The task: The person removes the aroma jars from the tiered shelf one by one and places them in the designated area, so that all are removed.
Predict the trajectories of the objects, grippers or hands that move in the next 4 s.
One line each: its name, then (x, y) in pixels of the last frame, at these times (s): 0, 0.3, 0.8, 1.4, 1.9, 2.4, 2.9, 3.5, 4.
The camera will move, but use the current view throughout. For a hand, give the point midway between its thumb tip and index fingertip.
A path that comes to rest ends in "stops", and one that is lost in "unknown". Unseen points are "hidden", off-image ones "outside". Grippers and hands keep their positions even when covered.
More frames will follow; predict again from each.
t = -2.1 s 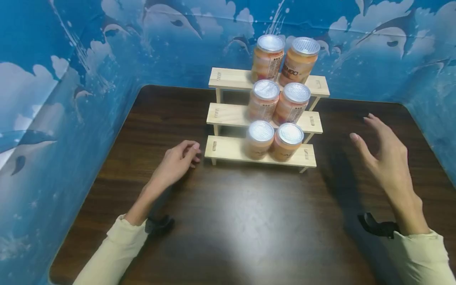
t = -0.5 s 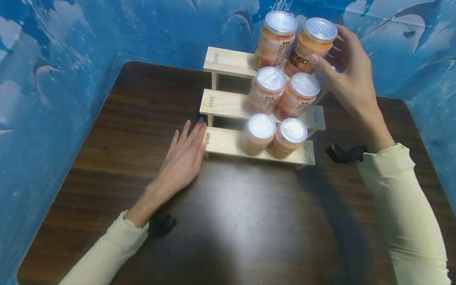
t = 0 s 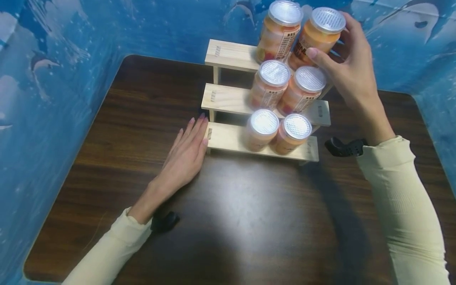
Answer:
orange jar with silver lid: (318, 37) (318, 37) (322, 38) (358, 48) (391, 86) (381, 124) (373, 137) stops
right hand: (315, 34) (309, 36) (314, 37) (350, 43) (385, 81) (378, 120) (370, 132) stops

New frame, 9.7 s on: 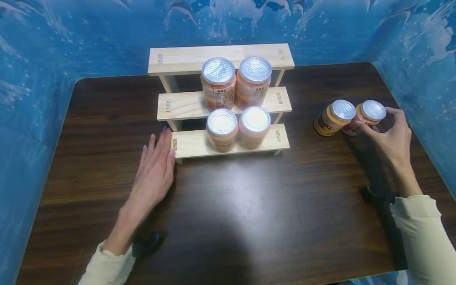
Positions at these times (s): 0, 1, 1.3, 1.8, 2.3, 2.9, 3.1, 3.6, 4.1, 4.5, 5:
orange jar with silver lid: (253, 82) (253, 82) (253, 82) (253, 82) (253, 82) (253, 82) (254, 82) (255, 82) (275, 80) (334, 89) (384, 127)
right hand: (365, 115) (346, 64) (305, 63) (270, 74) (255, 77) (249, 76) (248, 75) (249, 77) (274, 72) (334, 82) (385, 122)

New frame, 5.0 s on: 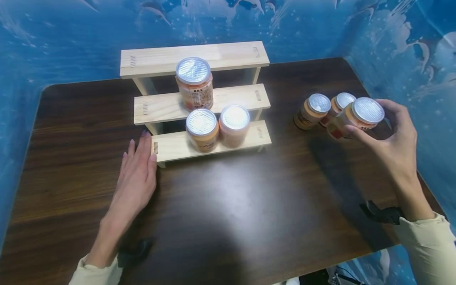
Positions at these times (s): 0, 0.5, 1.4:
orange jar with silver lid: (356, 119) (354, 133) (351, 133)
right hand: (356, 115) (356, 127) (354, 128)

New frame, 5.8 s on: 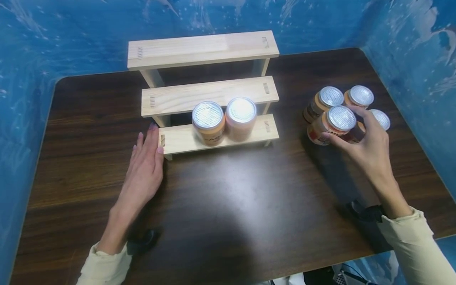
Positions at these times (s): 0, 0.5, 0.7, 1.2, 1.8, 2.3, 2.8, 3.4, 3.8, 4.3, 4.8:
orange jar with silver lid: (240, 120) (240, 120) (240, 120) (240, 120) (240, 120) (240, 120) (240, 120) (242, 120) (262, 123) (318, 138) (333, 150)
right hand: (332, 121) (332, 123) (330, 125) (333, 120) (294, 111) (257, 123) (239, 120) (237, 118) (257, 121) (315, 135) (334, 150)

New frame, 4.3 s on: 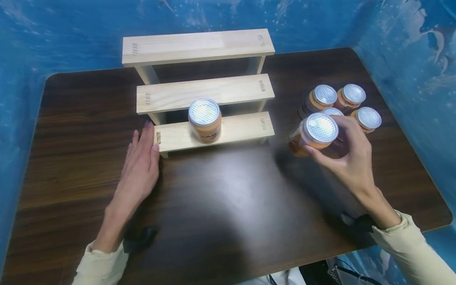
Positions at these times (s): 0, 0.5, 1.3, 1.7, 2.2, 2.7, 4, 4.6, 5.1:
orange jar with silver lid: (313, 135) (328, 147) (329, 148) (329, 149) (326, 151) stops
orange jar with silver lid: (205, 121) (205, 121) (205, 121) (205, 121) (205, 121) (205, 121) (206, 121) (235, 119) hidden
right hand: (310, 132) (329, 147) (332, 149) (333, 149) (334, 131) (237, 131) (197, 119) (228, 118) unknown

